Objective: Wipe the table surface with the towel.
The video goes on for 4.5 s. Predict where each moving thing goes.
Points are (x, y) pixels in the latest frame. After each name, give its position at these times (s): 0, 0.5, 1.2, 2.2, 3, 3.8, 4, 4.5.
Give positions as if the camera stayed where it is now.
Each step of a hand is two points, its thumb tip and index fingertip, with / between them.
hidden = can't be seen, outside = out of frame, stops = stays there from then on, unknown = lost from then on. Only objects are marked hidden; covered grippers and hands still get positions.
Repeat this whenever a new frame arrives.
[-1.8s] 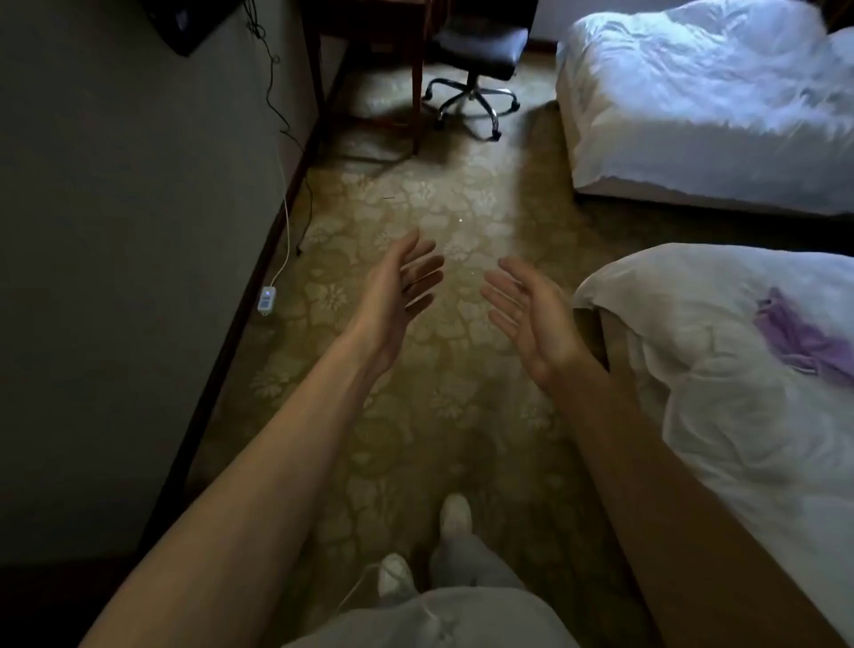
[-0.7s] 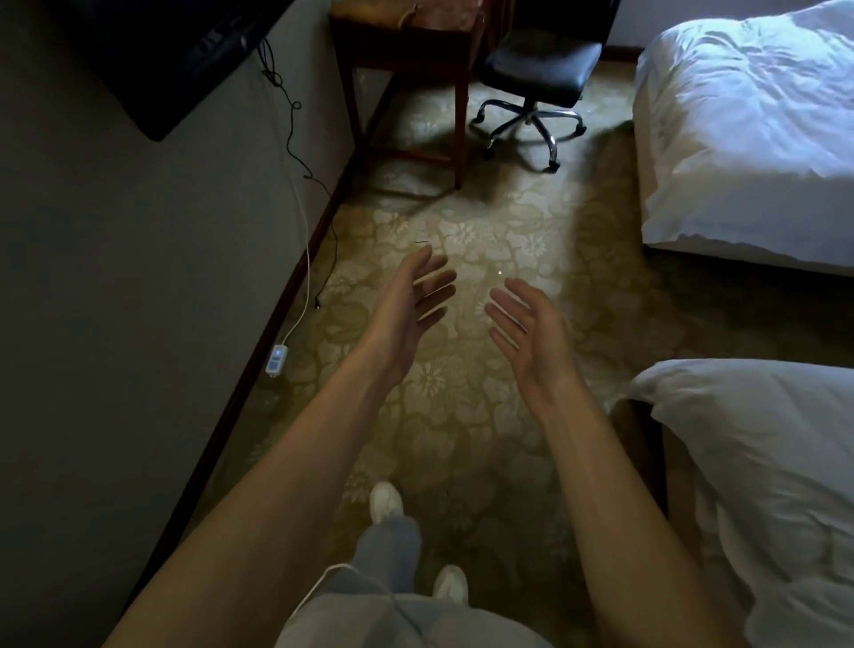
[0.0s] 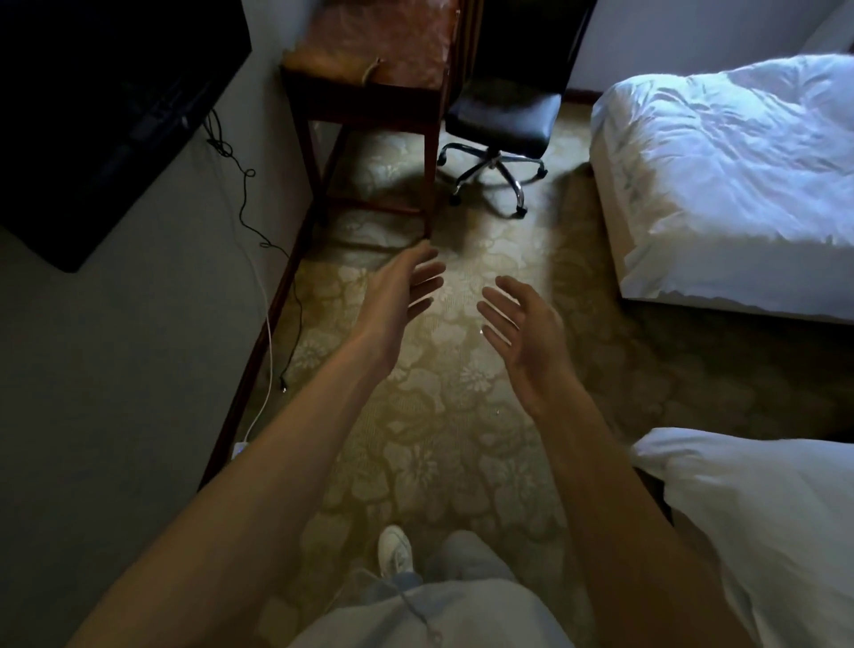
left hand: (424, 247)/(442, 253) (399, 154)/(415, 167) (418, 45)/(428, 60) outside outside outside outside outside/(343, 2)
right hand: (503, 284)/(492, 282) (468, 176)/(458, 177) (471, 71)/(464, 81) outside/(425, 2) outside outside outside (368, 6)/(370, 12)

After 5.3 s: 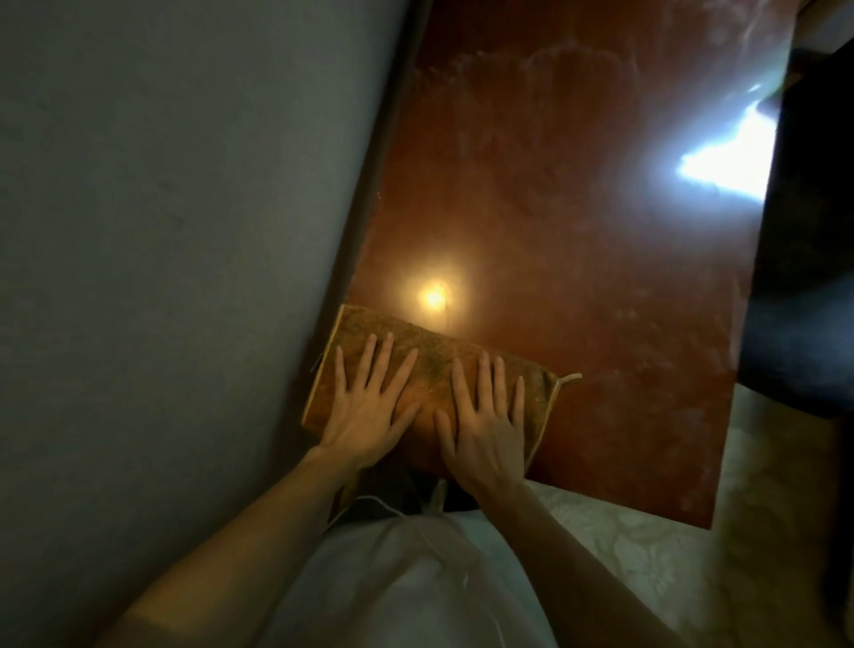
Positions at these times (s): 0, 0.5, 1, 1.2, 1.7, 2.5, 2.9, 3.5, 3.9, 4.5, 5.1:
brown towel: (430, 394) (431, 390) (444, 359) (449, 335) (464, 253) (454, 303) (435, 364) (431, 373) (445, 397) (530, 447) (562, 396)
left hand: (415, 402)/(407, 350) (413, 400)/(408, 346) (422, 367)/(423, 312) (429, 340)/(431, 285) (449, 252)/(449, 200) (440, 304)/(436, 251) (419, 368)/(408, 315) (416, 352)/(409, 305) (431, 378)/(423, 326) (518, 437)/(500, 387) (549, 390)/(537, 338)
right hand: (443, 409)/(463, 364) (447, 404)/(466, 356) (456, 367)/(477, 323) (463, 341)/(484, 298) (481, 258)/(502, 215) (471, 320)/(493, 274) (451, 375)/(471, 328) (442, 373)/(460, 326) (457, 402)/(476, 353) (542, 463)/(558, 411) (577, 392)/(590, 341)

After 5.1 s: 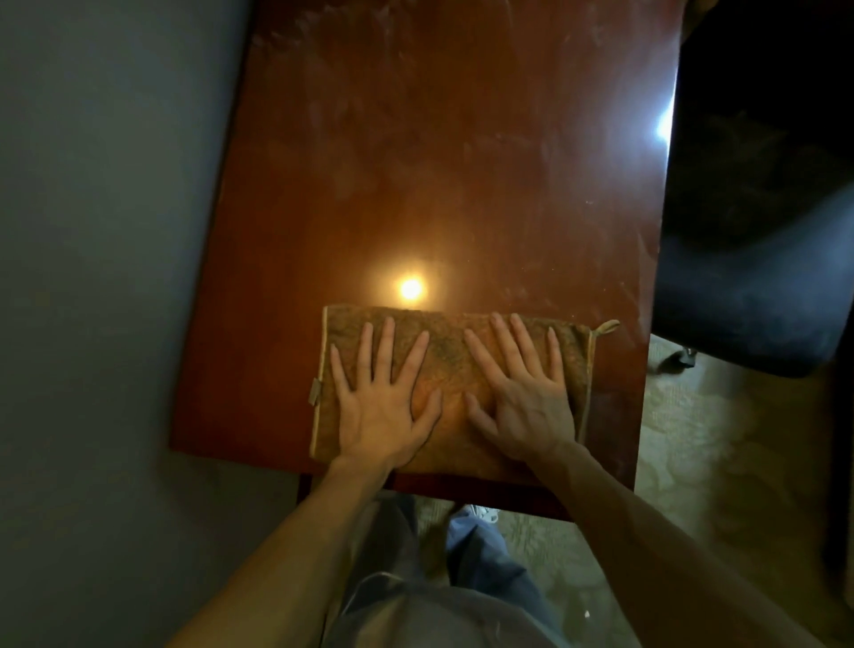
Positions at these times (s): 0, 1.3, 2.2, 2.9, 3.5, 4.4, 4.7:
brown towel: (452, 395) (456, 264) (438, 437) (526, 481) (533, 458) (540, 351) (545, 320)
left hand: (436, 391)/(418, 332) (441, 262)/(428, 205) (429, 430)/(415, 368) (518, 491)/(497, 428) (529, 452)/(517, 388) (539, 345)/(529, 282) (545, 313)/(535, 253)
right hand: (467, 389)/(476, 329) (472, 262)/(483, 204) (458, 443)/(478, 387) (549, 502)/(566, 445) (551, 451)/(576, 398) (558, 342)/(584, 289) (562, 312)/(589, 258)

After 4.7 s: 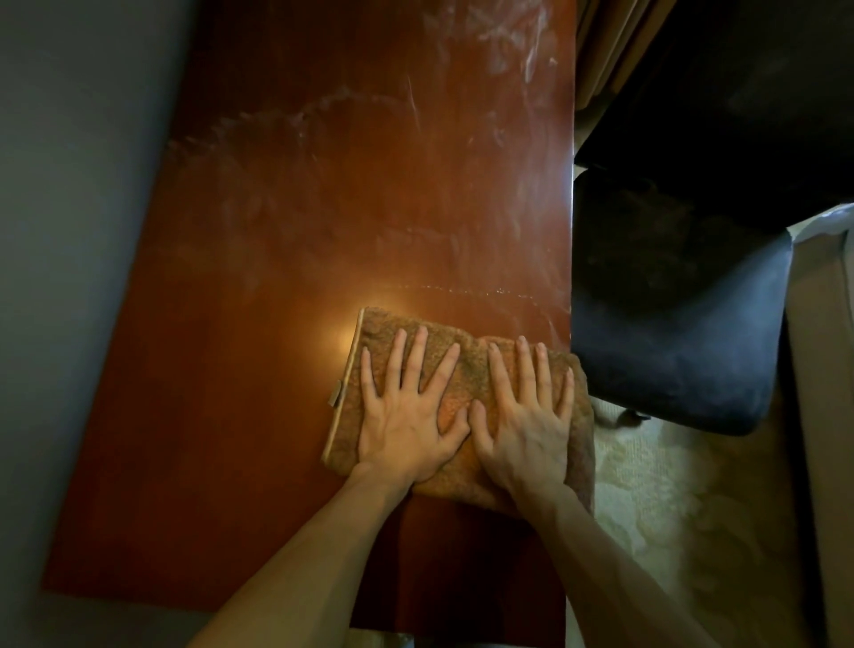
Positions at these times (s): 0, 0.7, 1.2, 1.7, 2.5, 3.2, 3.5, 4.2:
brown towel: (463, 413) (470, 343) (474, 288) (470, 343) (443, 511) (408, 397) (399, 317) (391, 197)
left hand: (463, 406)/(449, 345) (473, 334)/(462, 275) (477, 278)/(465, 224) (472, 337)/(455, 282) (425, 511)/(407, 443) (382, 394)/(361, 333) (376, 309)/(359, 250) (369, 181)/(364, 127)
right hand: (480, 403)/(502, 348) (490, 330)/(511, 280) (494, 274)/(514, 229) (487, 338)/(510, 285) (479, 510)/(520, 451) (432, 372)/(459, 317) (422, 299)/(450, 249) (410, 185)/(443, 145)

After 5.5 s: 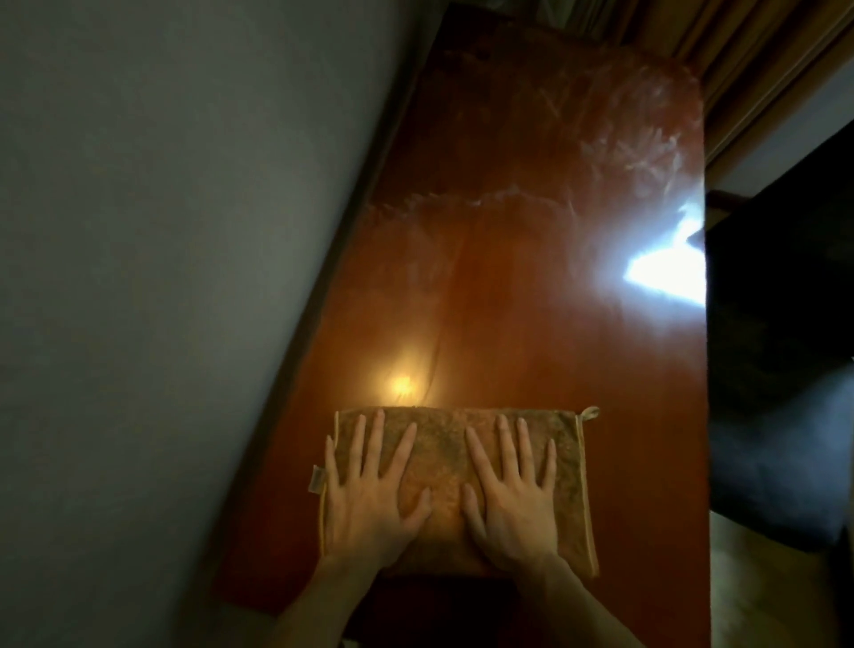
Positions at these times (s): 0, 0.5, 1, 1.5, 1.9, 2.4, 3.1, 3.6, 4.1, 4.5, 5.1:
brown towel: (455, 490) (425, 429) (421, 366) (426, 298) (438, 251) (444, 223) (472, 412) (540, 548) (574, 522) (612, 400) (620, 328)
left hand: (424, 494)/(404, 424) (394, 419)/(378, 359) (393, 351)/(382, 295) (400, 282)/(397, 230) (413, 228)/(412, 181) (418, 197)/(411, 154) (446, 395)/(433, 343) (513, 527)/(501, 461) (548, 508)/(535, 442) (595, 385)/(580, 331) (606, 315)/(591, 267)
right hand: (465, 485)/(475, 429) (438, 420)/(450, 370) (434, 359)/(449, 317) (437, 294)/(454, 256) (441, 243)/(460, 209) (441, 217)/(460, 186) (483, 416)/(505, 374) (554, 556)/(583, 506) (590, 523)/(617, 474) (621, 400)/(648, 360) (627, 325)/(648, 289)

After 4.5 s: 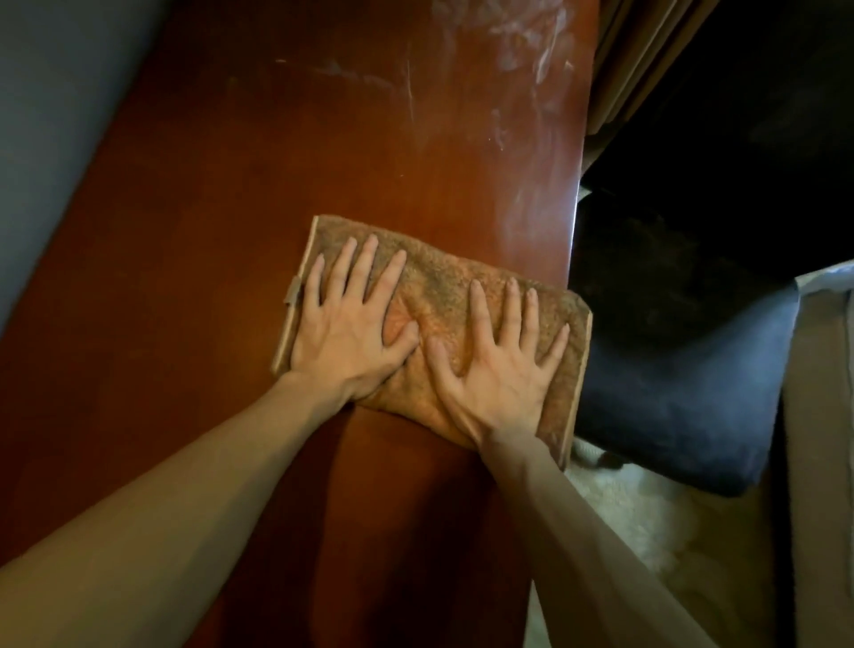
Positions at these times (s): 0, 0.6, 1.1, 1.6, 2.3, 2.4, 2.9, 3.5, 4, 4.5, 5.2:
brown towel: (434, 338) (454, 245) (448, 205) (431, 174) (387, 147) (381, 141) (373, 135) (339, 107) (313, 79) (295, 56) (284, 49)
left hand: (413, 320)/(395, 251) (433, 228)/(416, 164) (425, 195)/(399, 137) (410, 178)/(354, 140) (380, 166)/(313, 163) (373, 161)/(307, 161) (362, 156)/(294, 153) (321, 125)/(247, 118) (292, 92)/(218, 68) (269, 58)/(202, 26) (243, 26)/(174, 44)
right hand: (437, 337)/(483, 283) (454, 238)/(493, 191) (444, 195)/(469, 143) (430, 168)/(422, 113) (386, 132)/(338, 96) (380, 127)/(332, 92) (370, 120)/(322, 87) (338, 85)/(299, 46) (315, 57)/(290, 19) (302, 38)/outside (322, 52)/(269, 32)

